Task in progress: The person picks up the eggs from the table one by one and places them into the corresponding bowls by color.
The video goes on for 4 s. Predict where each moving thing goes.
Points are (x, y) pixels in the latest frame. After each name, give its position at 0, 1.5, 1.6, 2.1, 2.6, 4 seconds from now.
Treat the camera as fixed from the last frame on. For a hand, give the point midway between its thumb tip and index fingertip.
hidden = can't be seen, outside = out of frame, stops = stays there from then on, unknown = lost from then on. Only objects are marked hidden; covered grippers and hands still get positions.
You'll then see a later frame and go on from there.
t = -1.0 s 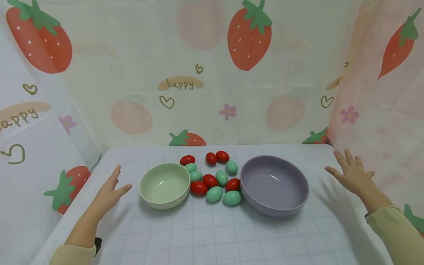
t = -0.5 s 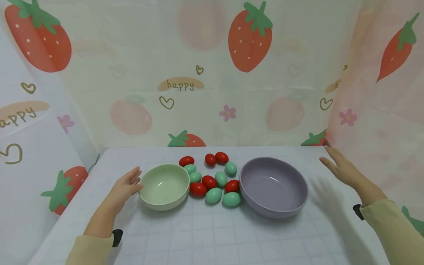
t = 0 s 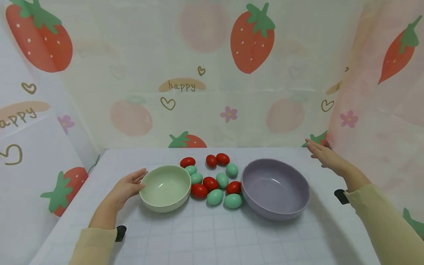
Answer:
red egg: (223, 159) (223, 159) (223, 159) (223, 159) (223, 160) (224, 149)
right hand: (297, 142) (229, 139) (227, 142) (224, 147) (218, 152) (220, 143)

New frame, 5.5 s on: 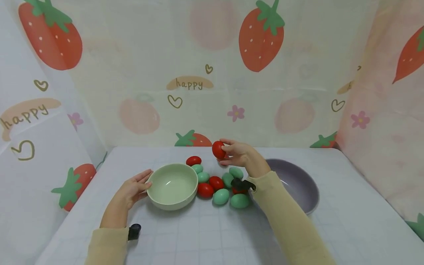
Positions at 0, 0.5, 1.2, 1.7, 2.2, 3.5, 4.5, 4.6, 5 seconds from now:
red egg: (219, 150) (211, 154) (199, 162) (189, 165) (177, 171) (166, 185) (164, 188) stops
right hand: (218, 143) (210, 147) (199, 153) (189, 157) (178, 162) (168, 177) (164, 181) stops

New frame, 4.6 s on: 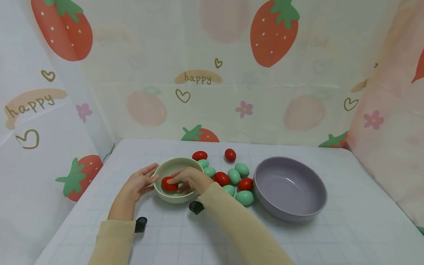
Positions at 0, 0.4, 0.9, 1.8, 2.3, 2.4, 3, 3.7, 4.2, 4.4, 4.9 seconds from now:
right hand: (169, 177) (170, 176) (174, 173) (188, 154) (199, 144) (200, 143) (217, 134) (226, 144) (227, 149) stops

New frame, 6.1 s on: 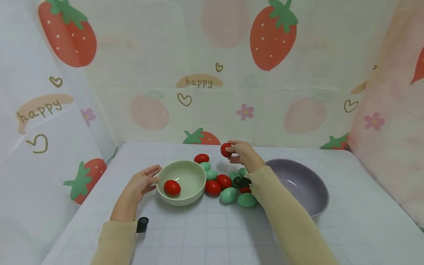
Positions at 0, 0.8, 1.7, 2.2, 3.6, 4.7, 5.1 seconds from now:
red egg: (227, 150) (219, 153) (209, 160) (201, 163) (182, 173) (180, 178) (182, 179)
right hand: (223, 144) (217, 147) (208, 153) (200, 157) (181, 167) (180, 172) (183, 172)

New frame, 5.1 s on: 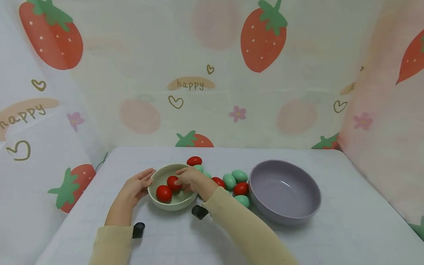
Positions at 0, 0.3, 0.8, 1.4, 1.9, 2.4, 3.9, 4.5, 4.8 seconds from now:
right hand: (176, 176) (177, 174) (185, 163) (198, 150) (202, 152) (200, 156) (198, 158) (195, 157) (199, 155)

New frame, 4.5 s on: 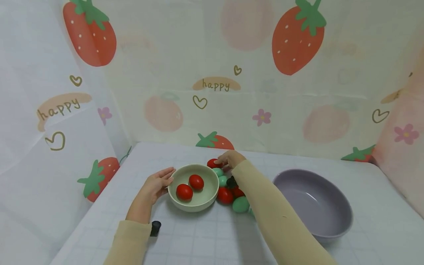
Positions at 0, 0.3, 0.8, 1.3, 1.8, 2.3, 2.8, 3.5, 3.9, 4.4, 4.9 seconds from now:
red egg: (214, 163) (220, 163) (225, 158) (225, 156) (223, 159) (216, 168) (211, 173) (202, 183) (202, 188) (201, 194) (202, 196)
right hand: (214, 159) (219, 157) (223, 154) (223, 150) (222, 153) (215, 160) (210, 165) (201, 174) (199, 179) (200, 183) (199, 185)

